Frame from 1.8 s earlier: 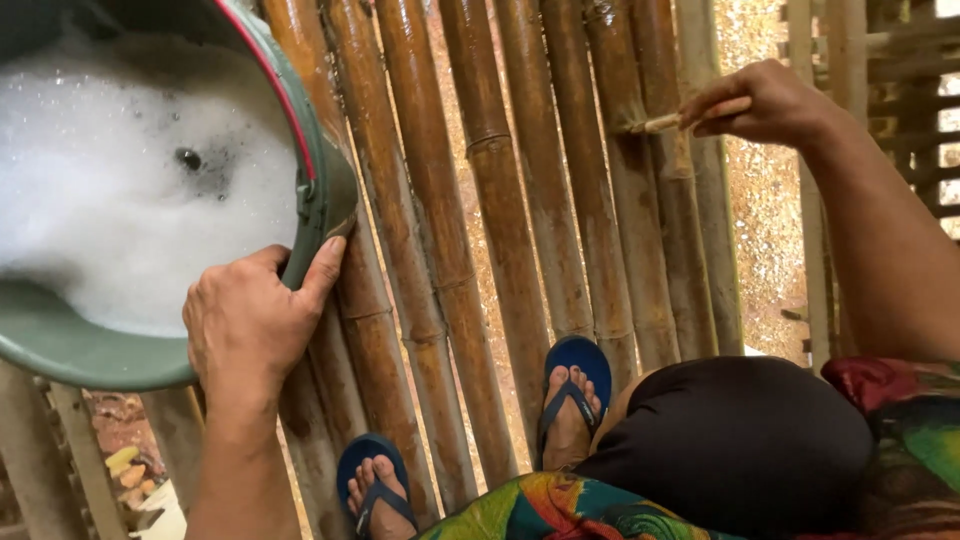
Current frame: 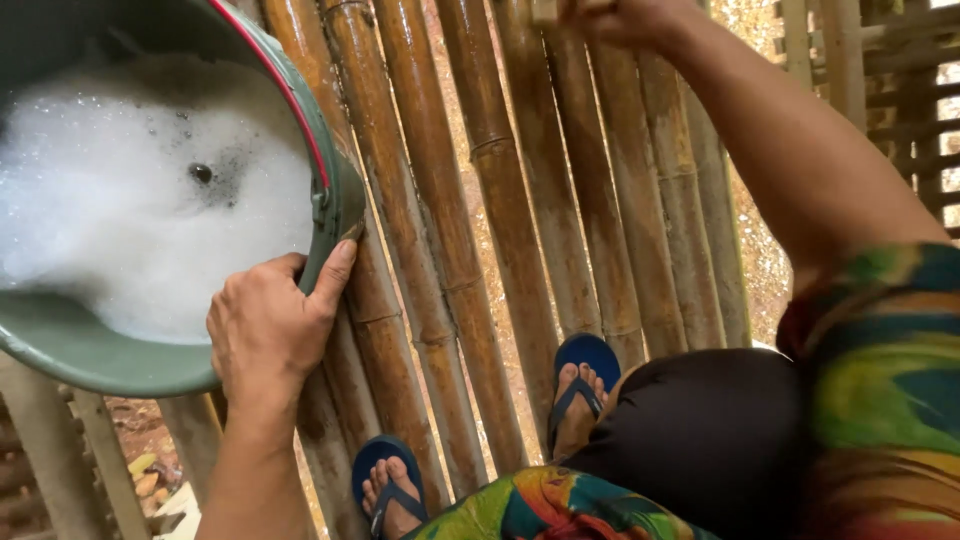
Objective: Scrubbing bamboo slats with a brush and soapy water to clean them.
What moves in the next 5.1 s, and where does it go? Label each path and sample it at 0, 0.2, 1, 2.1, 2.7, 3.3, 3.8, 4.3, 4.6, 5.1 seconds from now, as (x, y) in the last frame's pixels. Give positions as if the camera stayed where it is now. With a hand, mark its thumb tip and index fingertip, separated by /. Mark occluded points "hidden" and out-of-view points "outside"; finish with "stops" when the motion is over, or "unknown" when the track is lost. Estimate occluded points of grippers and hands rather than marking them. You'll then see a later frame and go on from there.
wooden scrub brush: hidden hidden (517, 11) (544, 92) (177, 288) (327, 136) (383, 80) (413, 113) (431, 203) (483, 62)
left hand: (349, 243)/(312, 299) (346, 240)/(311, 305) (357, 275)/(319, 354) (351, 309)/(324, 331) (361, 294)/(331, 314) (358, 283)/(333, 315) (355, 292)/(322, 325) (360, 292)/(324, 317) (361, 292)/(329, 311) (359, 294)/(328, 309)

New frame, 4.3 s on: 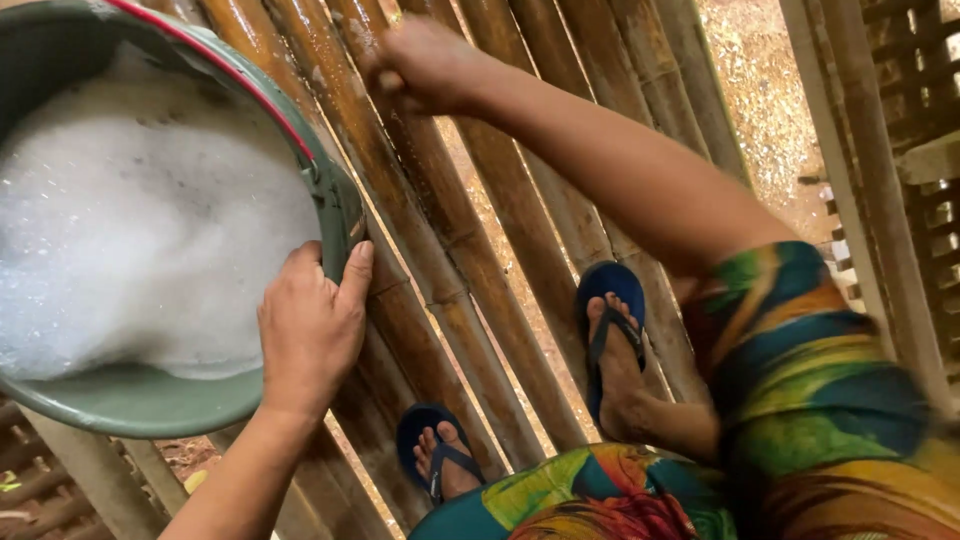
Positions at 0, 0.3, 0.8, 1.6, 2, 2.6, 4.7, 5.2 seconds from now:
wooden scrub brush: (375, 60) (416, 157) outside (515, 23) outside outside outside outside
left hand: (364, 245)/(335, 283) (366, 246)/(339, 276) (364, 247)/(337, 273) (358, 245)/(334, 267) (344, 236)/(330, 283) stops
right hand: (406, 89)/(397, 101) (439, 188)/(430, 169) (463, 10)/(443, 9) (550, 31)/(520, 26) unknown

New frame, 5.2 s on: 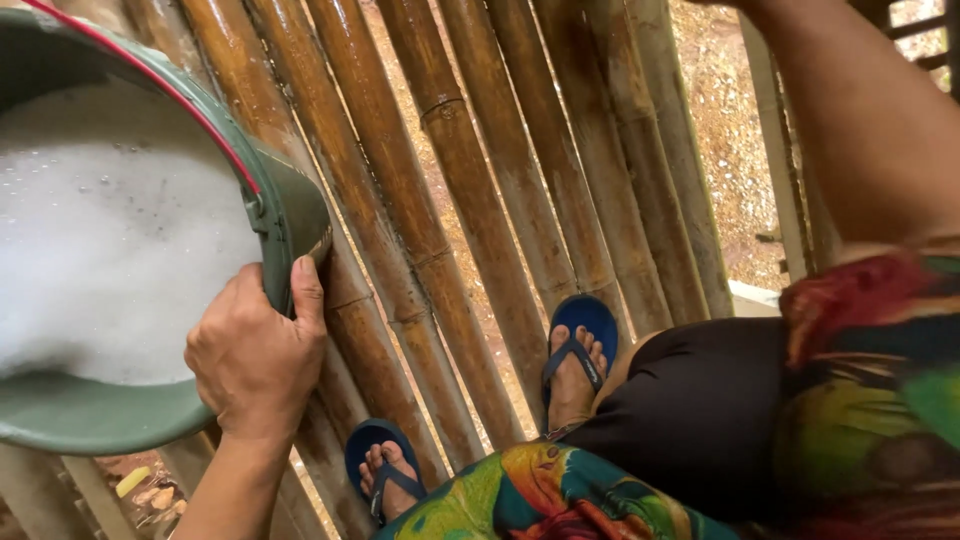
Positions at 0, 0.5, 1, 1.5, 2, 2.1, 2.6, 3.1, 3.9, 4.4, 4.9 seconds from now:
wooden scrub brush: (591, 28) (627, 51) (653, 89) (680, 131) (569, 113) (548, 109) (472, 113) (486, 210) (530, 201) (577, 53) (620, 208)
left hand: (299, 266)/(271, 304) (300, 273)/(271, 311) (303, 278)/(273, 311) (310, 268)/(277, 305) (312, 272)/(276, 307) (308, 274)/(278, 306) (308, 274)/(276, 300) (309, 284)/(278, 303) (313, 290)/(273, 289) (315, 286)/(267, 296) (313, 311)/(260, 294)

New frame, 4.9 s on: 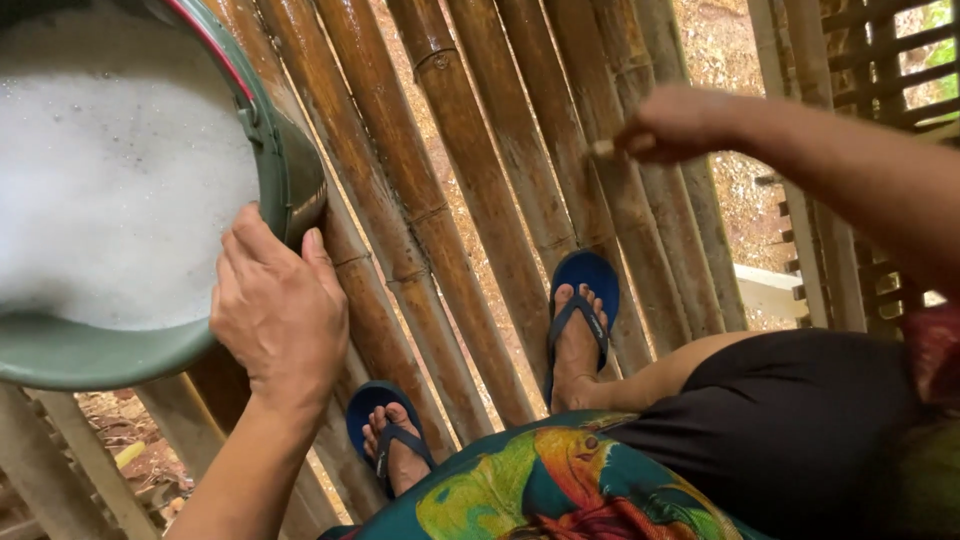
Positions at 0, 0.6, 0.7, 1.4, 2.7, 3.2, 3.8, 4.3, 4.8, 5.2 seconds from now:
wooden scrub brush: (615, 147) (546, 126) (554, 155) hidden (415, 206) outside (486, 106) (442, 22) outside outside
left hand: (309, 235)/(253, 212) (300, 224)/(260, 237) (299, 217)/(261, 240) (296, 210)/(261, 240) (289, 202)/(253, 230) (290, 208)/(252, 232) (281, 211)/(247, 237) (283, 210)/(249, 235) (279, 214)/(247, 230) (287, 203)/(252, 234)
right hand: (632, 151)/(633, 158) (570, 144)/(571, 151) (580, 173)/(573, 178) outside (452, 265)/(442, 258) (431, 22)/(428, 15) (559, 154)/(516, 153) outside outside outside

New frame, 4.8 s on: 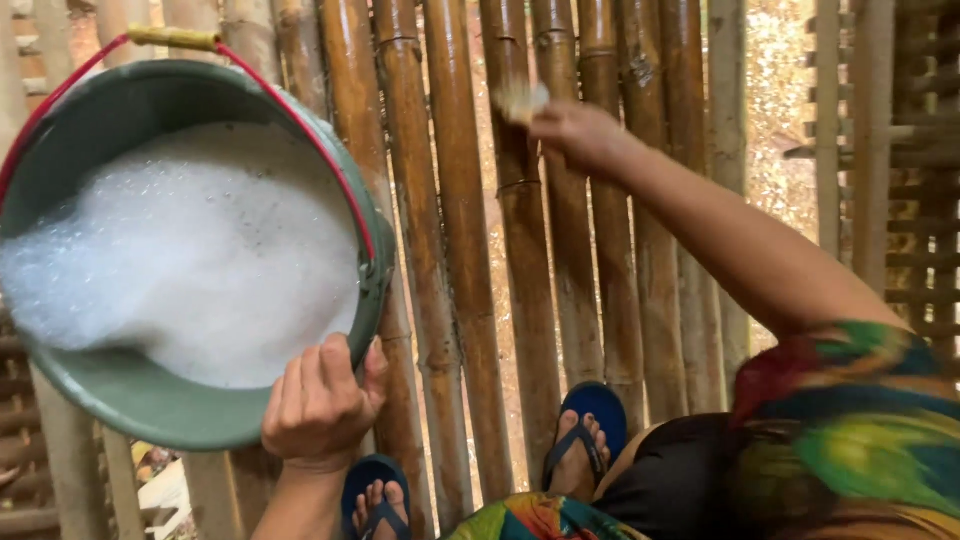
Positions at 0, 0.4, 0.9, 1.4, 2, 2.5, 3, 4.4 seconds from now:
wooden scrub brush: (522, 104) (575, 17) (590, 178) (628, 49) (653, 220) (656, 80) (703, 177) (611, 196)
left hand: (371, 350)/(338, 348) (379, 340)/(341, 351) (375, 337)/(334, 357) (378, 336)/(336, 353) (375, 335)/(333, 350) (379, 339)/(337, 354) (369, 326)/(331, 354) (371, 332)/(333, 360)
right hand: (543, 139)/(522, 137) (585, 57)/(582, 61) (617, 214)/(608, 214) (634, 75)/(631, 77) (687, 227)/(671, 225) (659, 121)/(653, 119) (748, 188)/(727, 175) (627, 226)/(619, 226)

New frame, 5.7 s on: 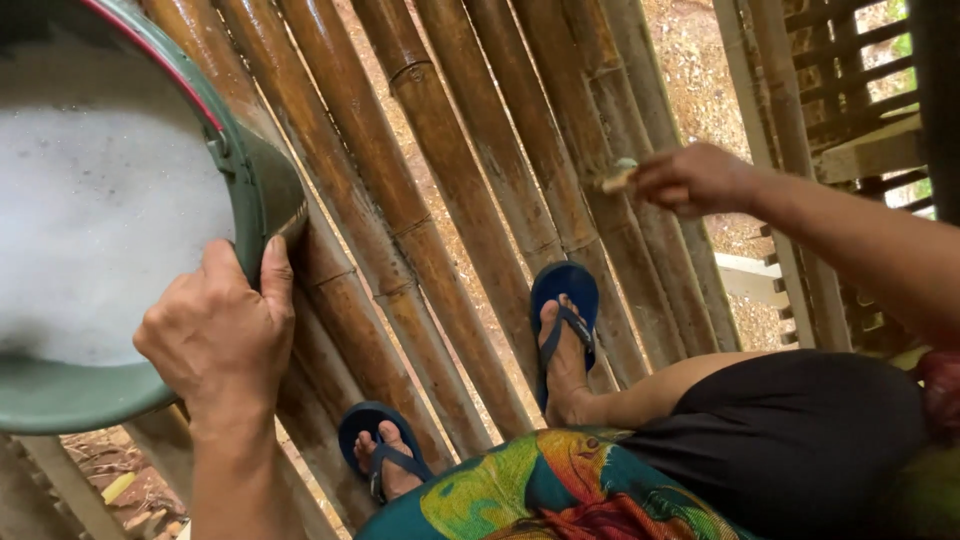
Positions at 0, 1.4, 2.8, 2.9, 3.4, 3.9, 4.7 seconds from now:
wooden scrub brush: (619, 179) hidden (36, 37) (64, 0) outside outside hidden
left hand: (275, 238)/(228, 288) (270, 262)/(221, 317) (267, 258)/(212, 321) (247, 276)/(196, 316) (202, 281)/(203, 331) (189, 286)/(190, 326) (211, 268)/(200, 307)
right hand: (645, 190)/(635, 197) (277, 26)/(248, 41) outside (113, 221)/(130, 245) unknown

